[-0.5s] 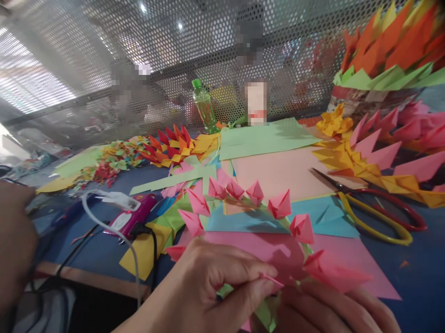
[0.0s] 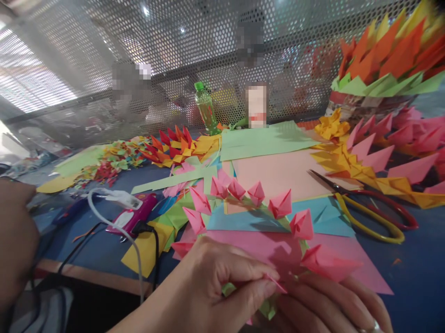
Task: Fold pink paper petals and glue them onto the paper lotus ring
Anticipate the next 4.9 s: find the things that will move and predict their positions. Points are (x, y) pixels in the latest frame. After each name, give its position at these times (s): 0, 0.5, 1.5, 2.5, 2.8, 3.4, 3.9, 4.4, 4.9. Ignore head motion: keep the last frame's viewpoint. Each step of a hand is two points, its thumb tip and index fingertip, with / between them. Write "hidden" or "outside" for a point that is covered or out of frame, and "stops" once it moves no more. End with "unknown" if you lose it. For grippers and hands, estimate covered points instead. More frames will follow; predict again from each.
pink and green paper lotus ring: (254, 248) (254, 249) (254, 250) (251, 276) (245, 279) (228, 329) (228, 331) (237, 305) (235, 303)
left hand: (266, 284)/(237, 313) (276, 292)/outside (269, 295)/outside (207, 292)/(224, 262) outside outside/(245, 332) outside/(247, 314) outside/(247, 306) outside/(243, 285)

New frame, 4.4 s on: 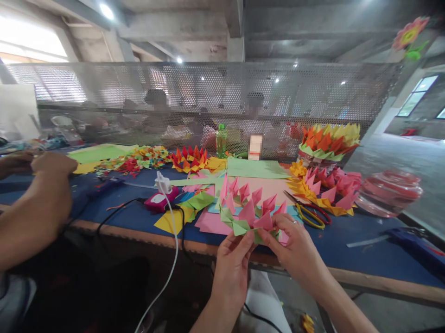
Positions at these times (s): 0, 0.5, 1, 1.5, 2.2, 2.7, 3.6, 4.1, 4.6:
pink and green paper lotus ring: (252, 210) (251, 209) (251, 211) (251, 210) (243, 210) (243, 212) (255, 185) stops
left hand: (255, 233)/(250, 229) (259, 233)/(248, 221) (254, 232)/(246, 224) (253, 229)/(244, 229) (242, 229)/(238, 226) (243, 227)/(238, 215) (241, 185)/(241, 184) (216, 188)/(212, 184) (214, 188)/(209, 184)
right hand: (260, 228)/(262, 234) (258, 228)/(262, 238) (267, 220)/(265, 219) (266, 221)/(266, 229) (277, 194)/(276, 192) (259, 200)/(256, 198) (273, 182)/(273, 180) (284, 205)/(284, 187) (299, 245)/(294, 221)

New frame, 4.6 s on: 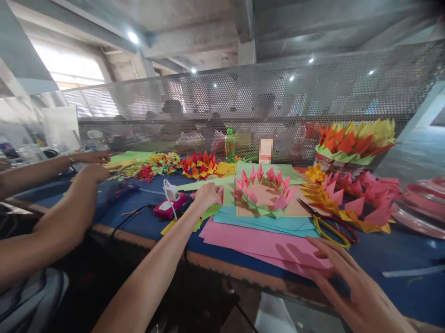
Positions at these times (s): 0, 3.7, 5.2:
light green paper strips: (197, 186) (231, 174) (208, 181)
left hand: (221, 195)/(216, 191) (229, 161)/(227, 160) (241, 195)/(239, 190)

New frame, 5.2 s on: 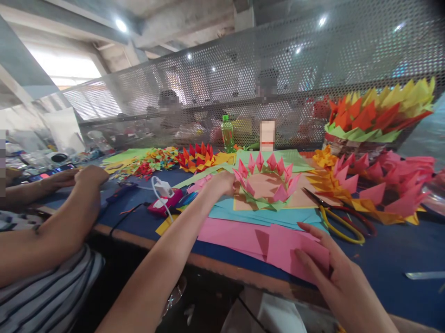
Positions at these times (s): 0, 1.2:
left hand: (239, 187)/(238, 181) (206, 204)/(204, 198)

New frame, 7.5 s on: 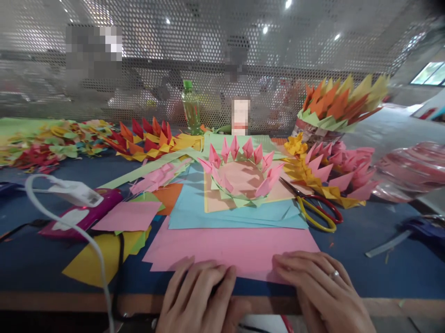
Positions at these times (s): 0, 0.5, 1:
red and yellow handled scissors: (311, 204) (307, 204) (349, 267)
small pink paper sheet: (249, 262) (260, 252) (280, 266)
right hand: (303, 280)/(280, 267) (320, 213)/(311, 201) (327, 263)/(321, 243)

